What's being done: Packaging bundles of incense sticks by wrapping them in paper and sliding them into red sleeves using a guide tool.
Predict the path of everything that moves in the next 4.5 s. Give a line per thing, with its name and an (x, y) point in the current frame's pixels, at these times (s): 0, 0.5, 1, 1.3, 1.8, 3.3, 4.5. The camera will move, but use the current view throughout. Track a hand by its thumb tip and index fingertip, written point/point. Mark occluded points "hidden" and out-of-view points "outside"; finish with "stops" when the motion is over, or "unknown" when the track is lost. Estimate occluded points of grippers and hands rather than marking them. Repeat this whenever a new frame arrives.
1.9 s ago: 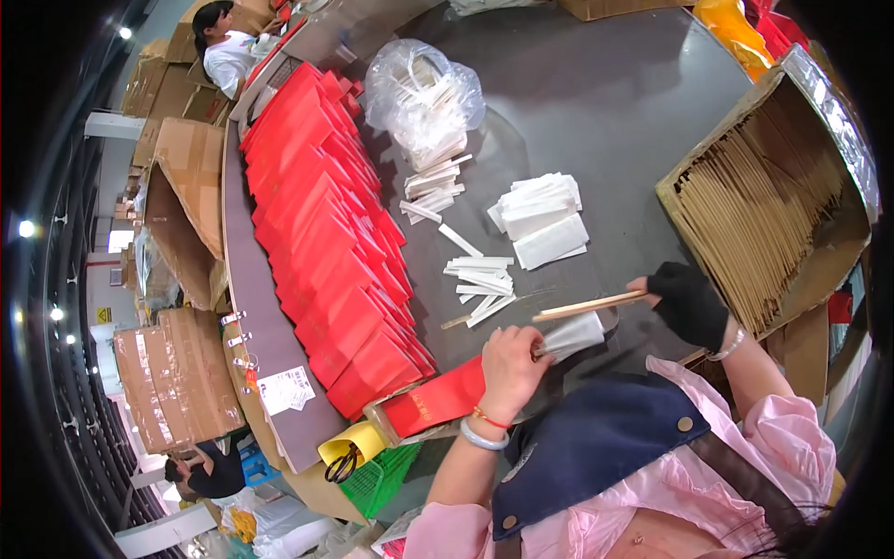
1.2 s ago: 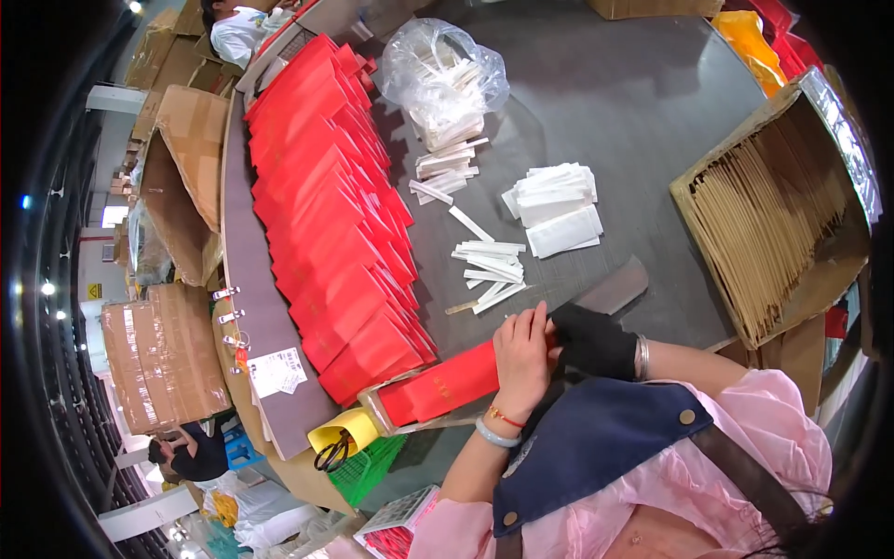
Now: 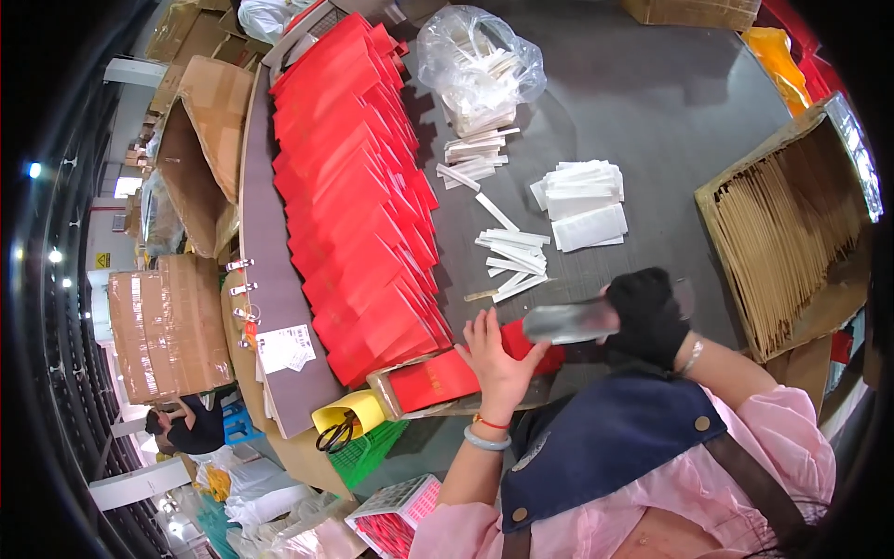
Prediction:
white folded paper: (590, 226) (590, 226) (590, 226) (597, 226) (589, 319) hidden hidden
thin white paper packet: hidden hidden (567, 281) (582, 235) hidden hidden hidden
left hand: (543, 342)/(492, 310) (540, 340)/(496, 307) (544, 286)/(543, 282) (568, 244)/(564, 234) (565, 337)/(561, 315) (541, 344)/(490, 315) (572, 243)/(565, 227)
right hand: (601, 344)/(603, 302) (570, 358)/(562, 313) (785, 266)/(792, 256) (777, 277)/(781, 267) (672, 295)/(666, 280) (628, 336)/(623, 291) (790, 266)/(794, 257)

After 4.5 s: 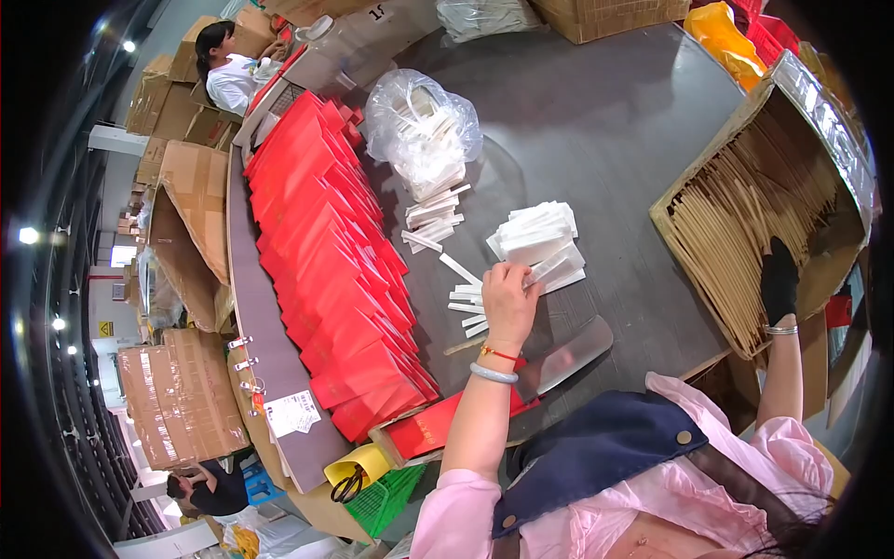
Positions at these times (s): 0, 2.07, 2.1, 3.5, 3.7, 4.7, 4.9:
clear plastic guide tool: (566, 356) (582, 351) (575, 355) (574, 356) (574, 356) (569, 328) (582, 325)
red sleeve: hidden (438, 426) (437, 425) (442, 422) (449, 417) (405, 400) (361, 384)
white folded paper: hidden (545, 275) (545, 275) (567, 334) (564, 358) hidden hidden
left hand: (537, 285)/(527, 272) (519, 384)/(472, 365) (519, 384)/(472, 365) (549, 352)/(540, 345) (542, 379)/(532, 357) (475, 384)/(480, 365) (460, 373)/(436, 350)
right hand: (766, 250)/(769, 240) (593, 373)/(583, 332) (586, 377)/(577, 336) (760, 251)/(756, 240) (641, 321)/(635, 307) (595, 344)/(591, 300) (605, 343)/(602, 299)

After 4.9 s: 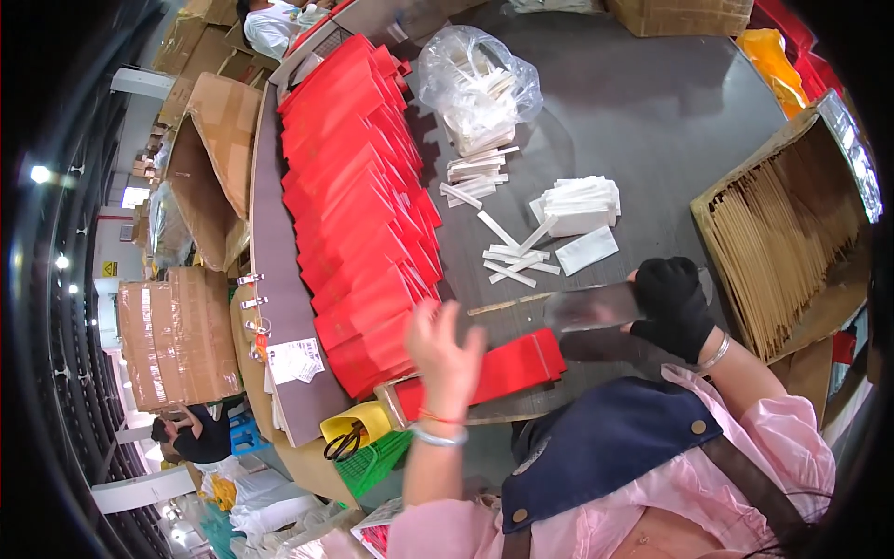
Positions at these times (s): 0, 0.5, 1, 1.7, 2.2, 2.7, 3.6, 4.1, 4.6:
clear plastic guide tool: (615, 303) (575, 343) (596, 332) (596, 332) (596, 332) (584, 331) (594, 336) (605, 325) (605, 325)
stack of white folded papers: (578, 204) (578, 204) (578, 204) (578, 204) (578, 204) (578, 204) (578, 204) (565, 222) (574, 248)
red sleeve: (489, 372) (458, 382) (447, 386) (463, 383) (462, 384) (458, 380) (372, 336) stops
red sleeve: hidden hidden hidden hidden hidden hidden (446, 387) (472, 382) (472, 382)
bundle of wooden sticks: hidden hidden hidden (664, 262) (590, 320) hidden hidden hidden hidden
white folded paper: (587, 250) (587, 250) (587, 250) (590, 334) (569, 334) hidden hidden hidden hidden
thin white paper packet: hidden hidden hidden hidden hidden hidden hidden (519, 274) (560, 286)
left hand: (480, 338)/(459, 309) (544, 353)/(498, 323) (546, 256)/(543, 253) (559, 353)/(553, 336) (559, 366)/(543, 327) (537, 356)/(545, 340) (543, 357)/(492, 328) (503, 288)/(500, 280) (544, 296)/(540, 287)
right hand: (631, 327)/(636, 281) (584, 371)/(577, 323) (772, 276)/(781, 261) (724, 287)/(722, 266) (624, 309)/(624, 303) (608, 344)/(601, 302) (603, 361)/(599, 316) (588, 261)/(572, 211) (767, 261)/(774, 244)

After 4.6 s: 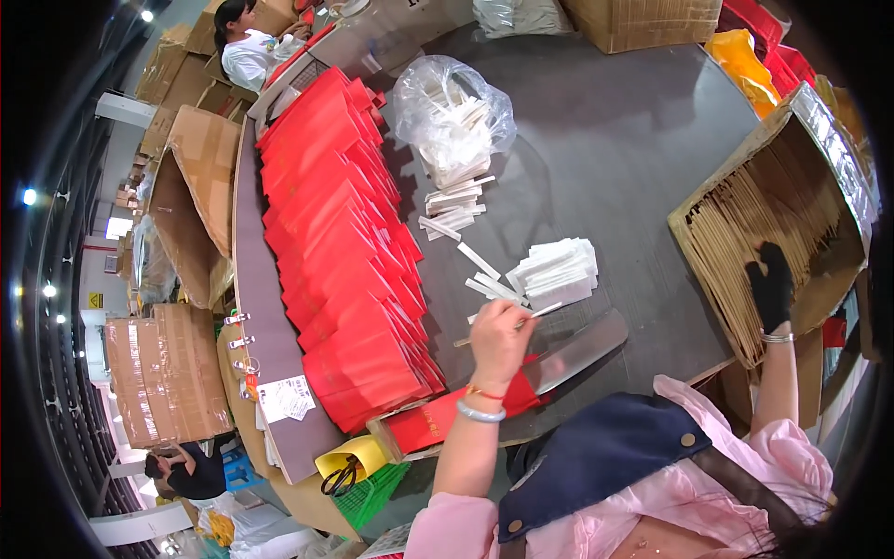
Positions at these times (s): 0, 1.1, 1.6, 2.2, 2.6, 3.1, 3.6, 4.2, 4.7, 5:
clear plastic guide tool: (577, 352) (577, 352) (577, 352) (577, 352) (583, 337) (593, 347) (555, 372) (591, 351) stops
red sleeve: (447, 415) (447, 415) (469, 414) (465, 412) (421, 393) (366, 373) stops
red sleeve: hidden hidden hidden hidden (507, 396) (447, 414) (446, 417) (446, 417) (446, 417) (455, 413)
bundle of wooden sticks: hidden (664, 259) (585, 311) (569, 351) hidden hidden hidden hidden hidden hidden
bundle of wooden sticks: hidden hidden hidden hidden hidden hidden hidden hidden (732, 280) (596, 311)
white folded paper: hidden (568, 292) (577, 352) (569, 355) hidden hidden hidden hidden hidden hidden
white folded paper: hidden hidden hidden hidden hidden hidden hidden hidden (566, 293) (576, 356)
thin white paper packet: (545, 310) (559, 297) hidden hidden hidden hidden hidden hidden hidden hidden
thin white paper packet: hidden hidden (491, 315) (491, 315) (491, 315) (491, 315) (491, 315) (552, 304) (561, 301) hidden
left hand: (531, 321)/(526, 313) (542, 310)/(537, 296) (558, 367)/(547, 353) (558, 384)/(543, 347) (486, 382)/(492, 367) (535, 380)/(485, 357) (503, 341)/(482, 320) (536, 308)/(528, 292) (542, 308)/(537, 299) (554, 370)/(545, 359)
right hand: (750, 264)/(755, 246) (668, 296)/(664, 292) (645, 310)/(638, 299) (582, 355)/(580, 344) (606, 353)/(603, 309) (609, 368)/(602, 324) (585, 359)/(576, 316) (762, 275)/(763, 257) (706, 292)/(701, 283) (648, 312)/(640, 304)

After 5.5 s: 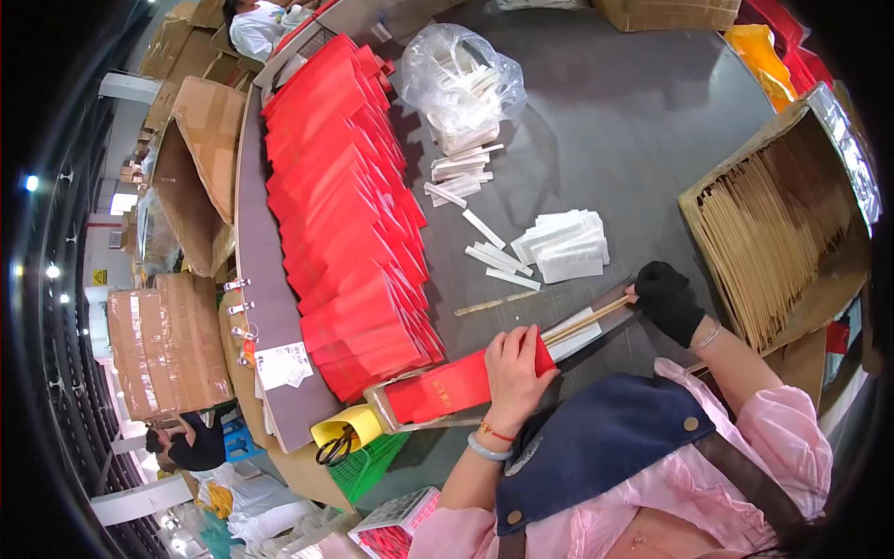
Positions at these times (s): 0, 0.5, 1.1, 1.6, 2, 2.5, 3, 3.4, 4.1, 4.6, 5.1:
clear plastic guide tool: (594, 321) (595, 313) (589, 333) (605, 328) (564, 345) (585, 334) (585, 334) (585, 334) (592, 309) (607, 323) (584, 334)
red sleeve: (458, 384) (431, 363) (361, 338) (361, 338) (361, 338) (361, 338) (361, 338) (361, 338) hidden hidden hidden
red sleeve: hidden hidden (444, 387) (445, 388) (445, 388) (445, 388) (445, 388) (452, 386) (428, 366) (321, 339) (321, 339)
red sleeve: hidden hidden hidden hidden hidden hidden hidden hidden hidden (444, 387) (479, 379)
bundle of wooden sticks: hidden hidden hidden hidden hidden hidden (667, 261) (577, 337) hidden hidden hidden
white folded paper: hidden hidden hidden hidden hidden hidden (574, 285) (574, 339) hidden hidden hidden
thin white paper packet: (513, 279) (513, 279) (513, 279) (513, 279) (513, 279) (557, 271) (571, 282) hidden hidden hidden hidden
left hand: (555, 366)/(540, 326) (500, 356)/(508, 342) (534, 357)/(482, 329) unknown
right hand: (626, 307)/(624, 302) (609, 337)/(606, 290) (595, 358)/(593, 316) (612, 355)/(608, 308) (588, 345)/(580, 305) (773, 274)/(777, 261) (728, 275)/(722, 258) (626, 321)/(614, 310) (616, 333)/(611, 287) (616, 349)/(612, 303) (685, 276)/(692, 247)

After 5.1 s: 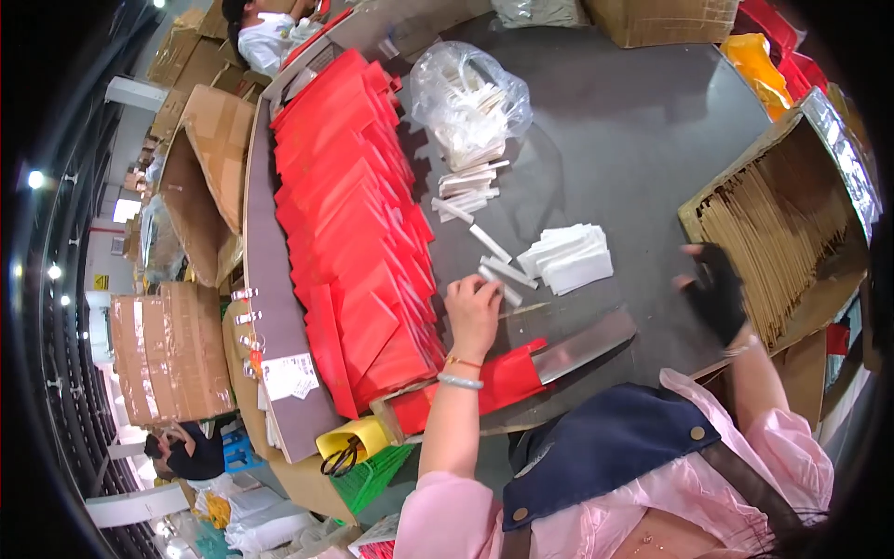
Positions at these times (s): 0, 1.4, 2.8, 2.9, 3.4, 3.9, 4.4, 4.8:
clear plastic guide tool: (583, 347) (583, 347) (616, 333) (616, 333) (590, 342) stops
red sleeve: (486, 389) (459, 394) (325, 357) stops
red sleeve: hidden hidden (453, 390) (449, 390) (472, 394) stops
white folded paper: hidden hidden hidden hidden hidden hidden (583, 273) (585, 342)
thin white paper packet: hidden (511, 269) (511, 269) (511, 269) (513, 275) (562, 300) (578, 270) hidden
left hand: (497, 299)/(496, 282) (552, 377)/(536, 346) (539, 362)/(488, 335) (539, 363)/(488, 336) (509, 296)/(496, 270) (539, 291)/(536, 284) (563, 290)/(555, 277) (561, 362)/(551, 338)
right hand: (688, 286)/(695, 257) (641, 329)/(631, 317) (617, 359)/(611, 314) (616, 361)/(609, 317) (625, 320)/(623, 277) (770, 277)/(774, 265) (763, 277)/(766, 273) (671, 313)/(661, 299)

